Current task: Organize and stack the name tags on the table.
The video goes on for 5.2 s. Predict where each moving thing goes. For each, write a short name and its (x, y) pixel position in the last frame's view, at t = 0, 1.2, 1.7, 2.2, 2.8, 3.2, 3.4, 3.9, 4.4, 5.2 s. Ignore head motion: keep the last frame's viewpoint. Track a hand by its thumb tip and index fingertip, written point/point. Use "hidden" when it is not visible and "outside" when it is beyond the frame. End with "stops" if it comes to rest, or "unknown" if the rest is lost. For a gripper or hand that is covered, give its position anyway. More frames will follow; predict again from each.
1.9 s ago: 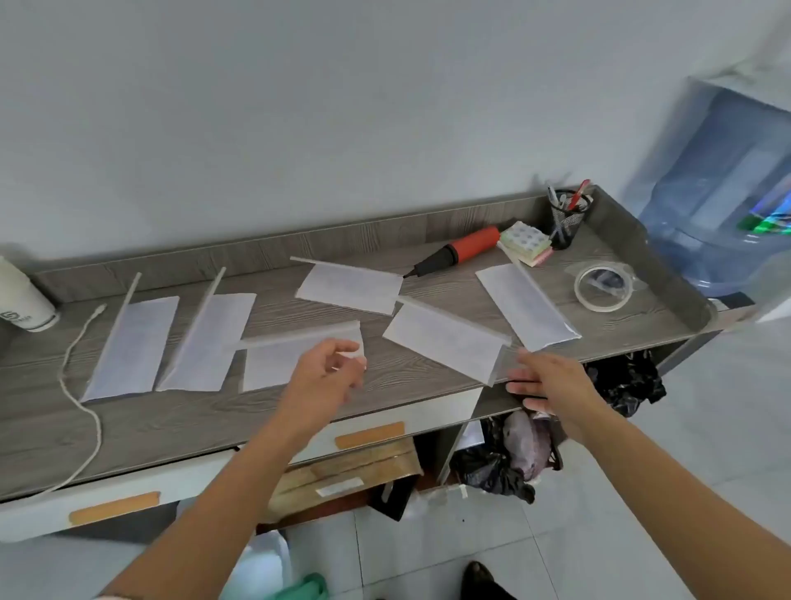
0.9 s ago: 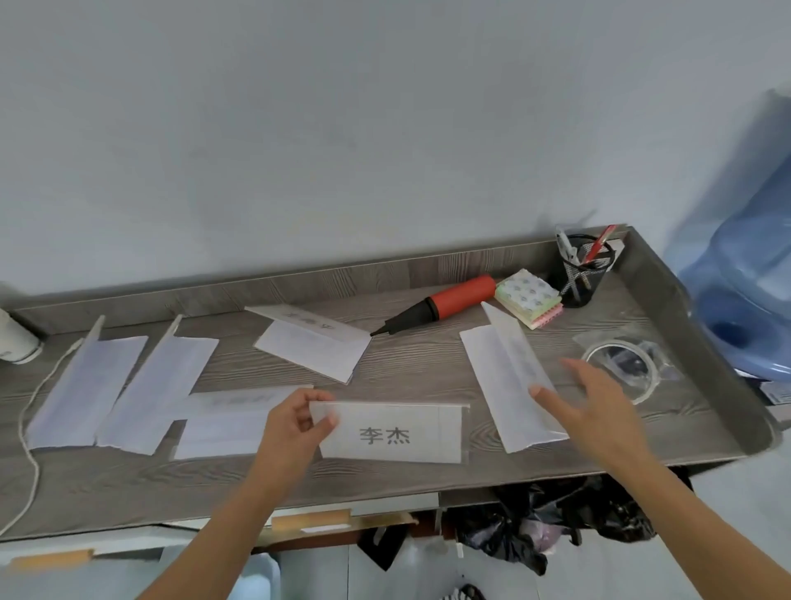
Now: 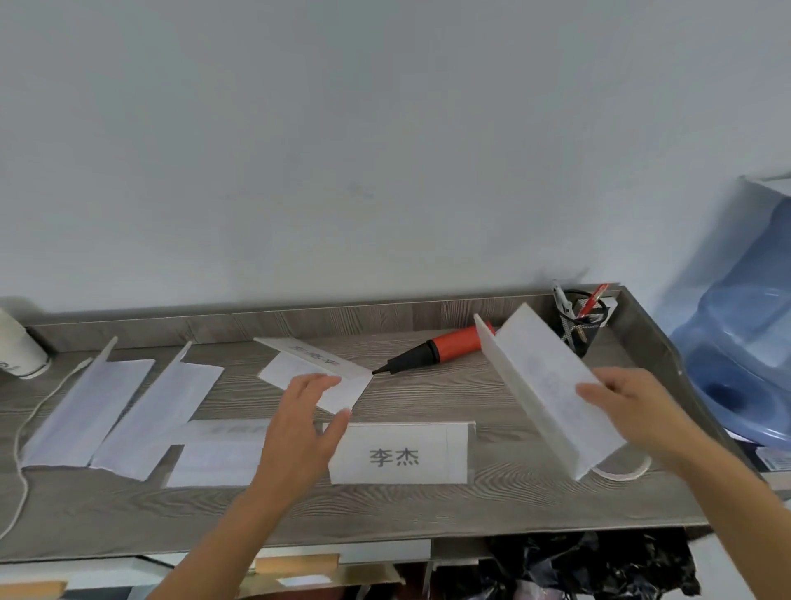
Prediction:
name tag 余世芬: (549, 390) (411, 448) (397, 450) (381, 449) (381, 449) hidden hidden hidden hidden hidden
name tag 左亮平: (316, 370) (316, 370) (316, 370) (307, 375) (322, 352) (383, 439) (384, 444) (379, 440) (379, 440) hidden
name tag 左铉封: (225, 452) (225, 452) (225, 452) (225, 452) (225, 452) (225, 452) (225, 452) (225, 452) (224, 407) (395, 435)
left hand: (349, 407)/(344, 376) (339, 416)/(332, 421) (317, 421)/(317, 399) (216, 371)/(223, 373) (253, 339)/(261, 318) (317, 419)/(324, 393) (319, 423)/(326, 408) (187, 417)/(184, 413) (143, 431)/(139, 402) (310, 429)/(312, 438)
right hand: (580, 388)/(584, 411) (477, 427)/(484, 441) (443, 398)/(474, 421) (341, 364)/(355, 380) (390, 363)/(389, 367) (459, 450)/(455, 453) (452, 464)/(463, 448) (271, 459)/(281, 442) (259, 399)/(254, 405) (465, 406)/(449, 413)

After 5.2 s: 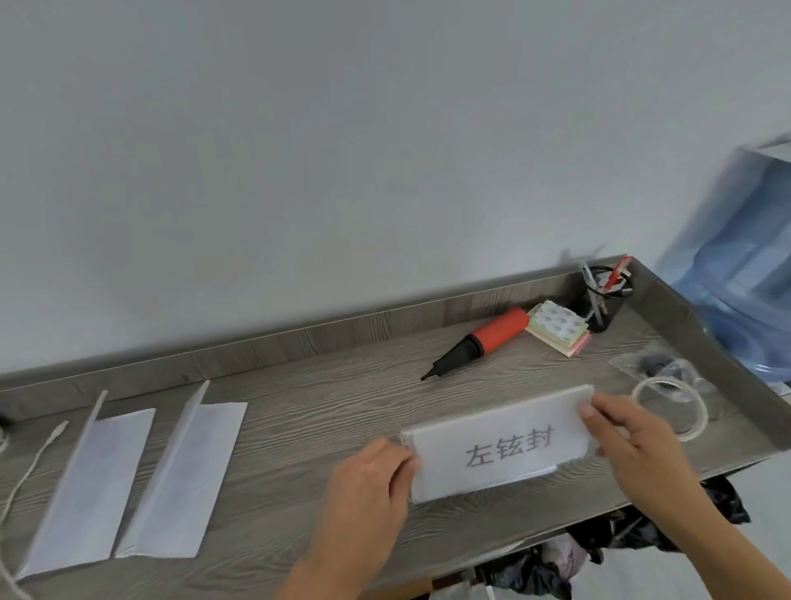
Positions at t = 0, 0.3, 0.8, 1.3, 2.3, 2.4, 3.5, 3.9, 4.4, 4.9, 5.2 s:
name tag 左铉封: (501, 445) (485, 453) (492, 446) (492, 446) hidden hidden hidden hidden hidden hidden hidden
name tag 李国杰: (184, 475) (184, 475) (184, 475) (178, 468) (484, 440) (483, 450) (482, 448) (482, 448) (482, 448) hidden hidden
name tag 张春源: (89, 489) (89, 489) (89, 489) (89, 489) (89, 489) (89, 489) (96, 467) (172, 390) (456, 403) (482, 438) (484, 442)
left hand: (420, 460)/(421, 468) (411, 446)/(410, 448) (258, 472)/(265, 489) (142, 525)/(149, 517) (407, 446)/(395, 466) (411, 442)/(397, 462) (62, 530)/(71, 517) (133, 460)/(142, 445) (364, 434)/(380, 422) (414, 445)/(397, 452) (413, 398)/(410, 381)
right hand: (580, 403)/(567, 413) (567, 427)/(563, 405) (410, 425)/(403, 407) (297, 452)/(292, 440) (563, 397)/(566, 396) (557, 410)/(569, 412) (380, 431)/(388, 413) (377, 411)/(386, 394) (541, 361)/(536, 342) (554, 406)/(560, 374) (546, 390)/(535, 364)

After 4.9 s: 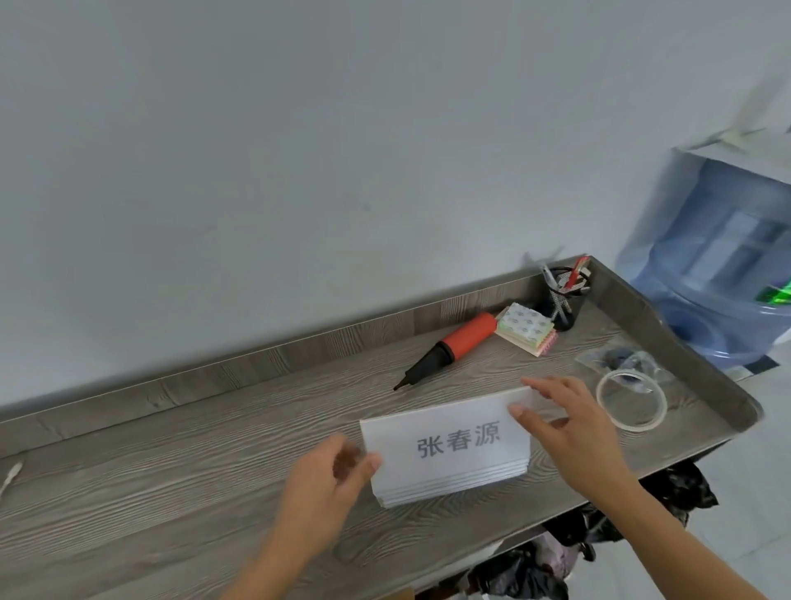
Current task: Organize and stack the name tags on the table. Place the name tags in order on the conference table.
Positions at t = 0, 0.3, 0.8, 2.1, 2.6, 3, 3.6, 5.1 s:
name tag 张春源: (449, 443) (451, 446) (474, 457) hidden hidden hidden hidden hidden
left hand: (380, 455)/(365, 463) (375, 409)/(375, 392) (402, 393)/(408, 404) unknown
right hand: (513, 406)/(518, 375) (502, 391)/(495, 367) (525, 402)/(521, 401) unknown

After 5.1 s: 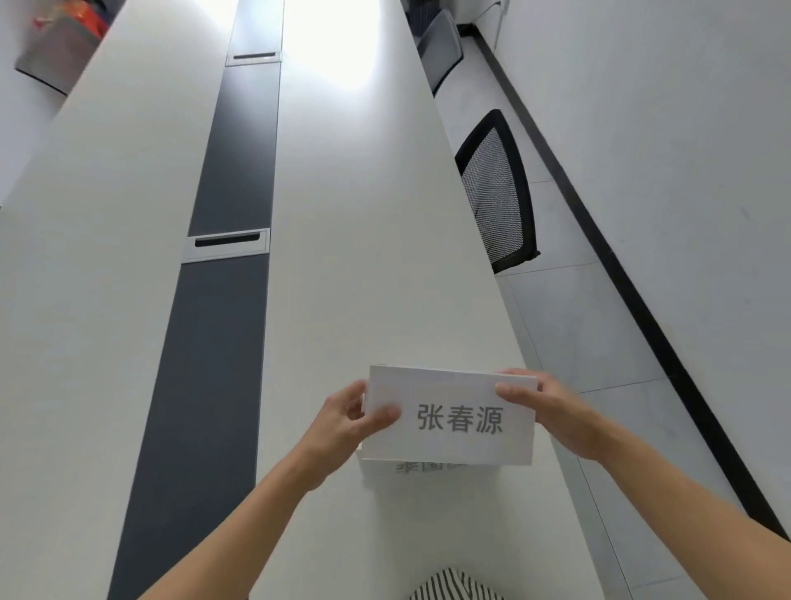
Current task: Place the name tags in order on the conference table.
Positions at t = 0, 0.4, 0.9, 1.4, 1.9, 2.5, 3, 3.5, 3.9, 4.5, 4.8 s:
name tag 左铉封: hidden hidden hidden hidden hidden hidden hidden (438, 496) (438, 496) (436, 467) (432, 469)
name tag 李国杰: (429, 471) (429, 471) (429, 471) (429, 471) (429, 471) (429, 471) (441, 450) (445, 419) (394, 415) (289, 480) (293, 471)
name tag 张春源: (451, 416) (365, 378) (209, 342) (186, 340) (196, 337) stops
left hand: (400, 412)/(399, 393) (305, 376)/(330, 389) (186, 445)/(175, 447) (217, 455)/(182, 452) (216, 456)/(183, 452) (219, 457)/(191, 448) (379, 489)/(371, 420) (390, 464)/(387, 414) (322, 484)/(338, 439) (210, 551)/(245, 514) (210, 544)/(244, 508)
right hand: (495, 392)/(479, 390) (415, 368)/(409, 369) (236, 334)/(254, 330) (225, 350)/(218, 326) (233, 341)/(227, 315) (326, 355)/(333, 347) (483, 465)/(490, 412) (514, 402)/(508, 392) (472, 369)/(456, 389) (479, 477)/(463, 428) (474, 468)/(471, 446)

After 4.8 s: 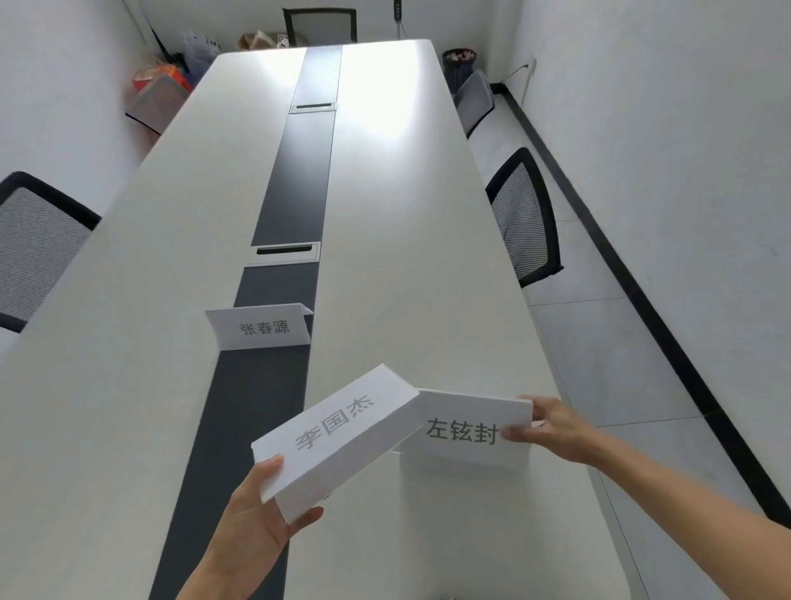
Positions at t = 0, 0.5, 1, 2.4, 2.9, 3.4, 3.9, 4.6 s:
name tag 左铉封: (465, 429) (486, 370) outside hidden outside outside outside outside
name tag 李国杰: (337, 435) (308, 418) outside outside outside outside outside outside
left hand: (283, 457)/(306, 441) (229, 493)/(259, 457) outside unknown
right hand: (501, 436)/(499, 420) (539, 353)/(526, 352) (411, 582)/(406, 590) unknown

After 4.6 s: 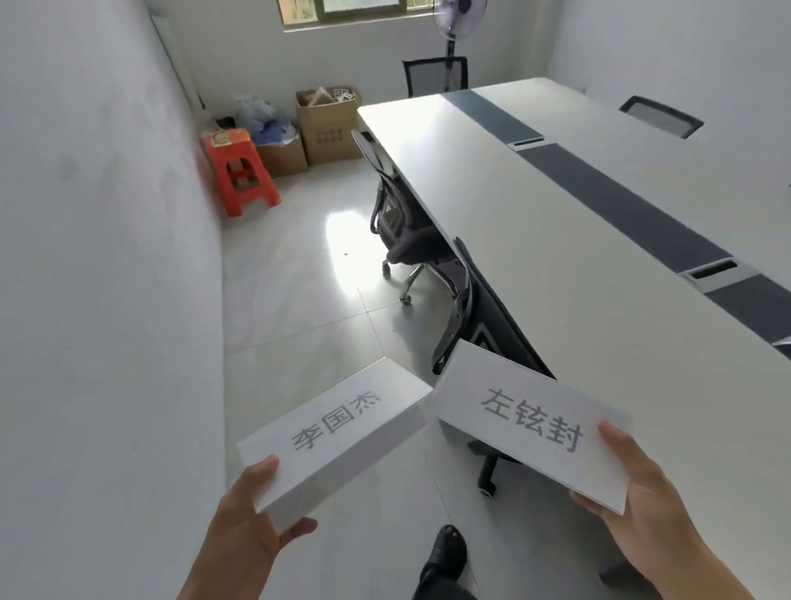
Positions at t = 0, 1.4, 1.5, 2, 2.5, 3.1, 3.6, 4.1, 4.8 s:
name tag 左铉封: (530, 422) (618, 315) (627, 316) (662, 321) (675, 304) (675, 304) (675, 304) hidden hidden
name tag 李国杰: (336, 433) (488, 165) (489, 164) (524, 174) (526, 176) (500, 161) (386, 133) (322, 117) (344, 80)
left hand: (284, 470)/(305, 451) (466, 150)/(472, 163) (468, 150)/(474, 163) (504, 158)/(508, 170) (507, 159)/(511, 173) (476, 152)/(483, 162) (358, 121)/(370, 141) (292, 99)/(304, 125) (324, 67)/(335, 75)
right hand: (600, 427)/(577, 421) (620, 269)/(631, 275) (630, 274)/(643, 280) (682, 283)/(707, 277) (663, 272)/(697, 257) (607, 210)/(619, 206) (429, 118)/(416, 136) (344, 110)/(347, 129) (356, 78)/(362, 86)

